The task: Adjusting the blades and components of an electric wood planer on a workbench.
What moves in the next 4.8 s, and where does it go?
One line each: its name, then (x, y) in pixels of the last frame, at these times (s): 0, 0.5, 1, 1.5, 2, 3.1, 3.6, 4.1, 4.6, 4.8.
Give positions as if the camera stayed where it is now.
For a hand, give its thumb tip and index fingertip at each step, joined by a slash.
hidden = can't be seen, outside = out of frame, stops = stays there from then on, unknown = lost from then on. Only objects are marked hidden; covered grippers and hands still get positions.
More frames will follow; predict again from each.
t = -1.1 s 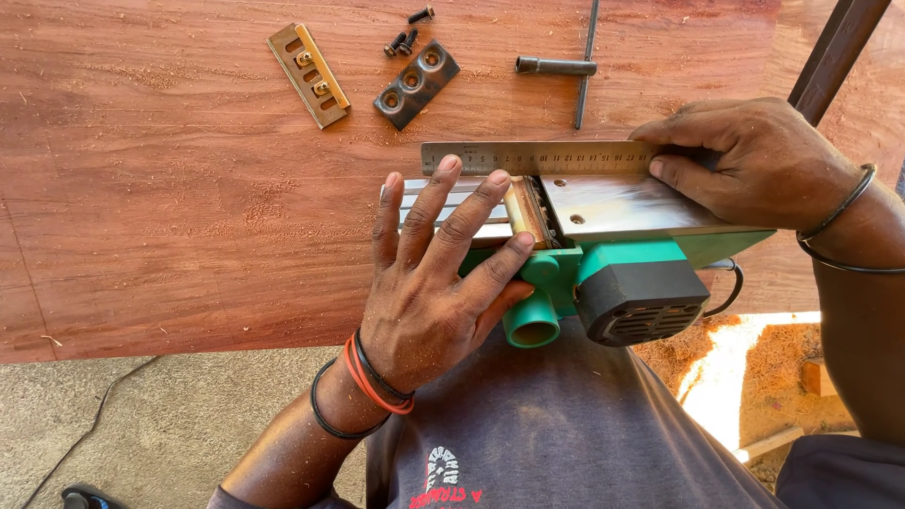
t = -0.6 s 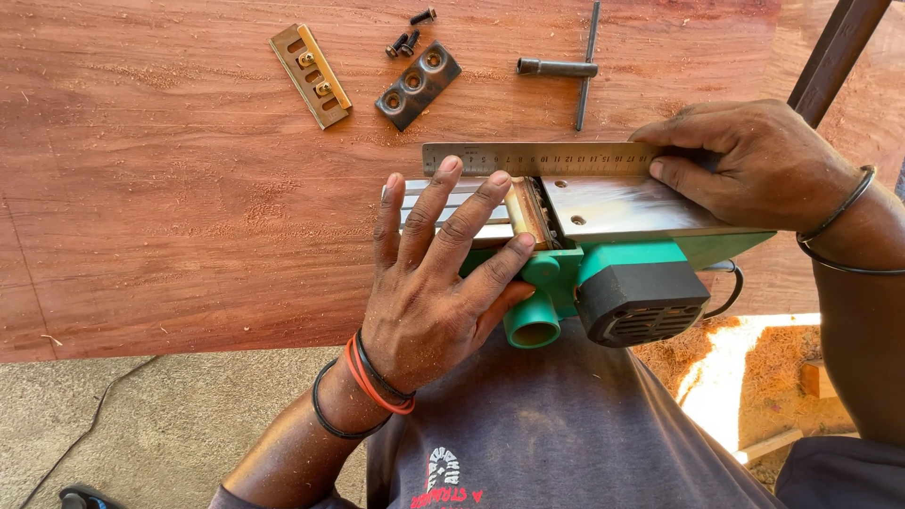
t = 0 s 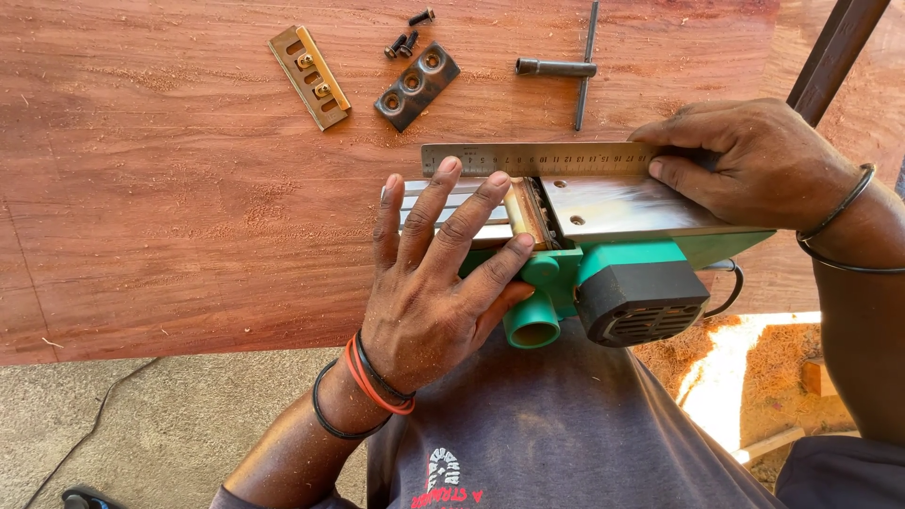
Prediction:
left hand: (524, 289)/(531, 242) (524, 292)/(532, 242) (523, 291)/(529, 244) (525, 292)/(530, 246) (528, 292)/(532, 247) (522, 290)/(517, 131) stops

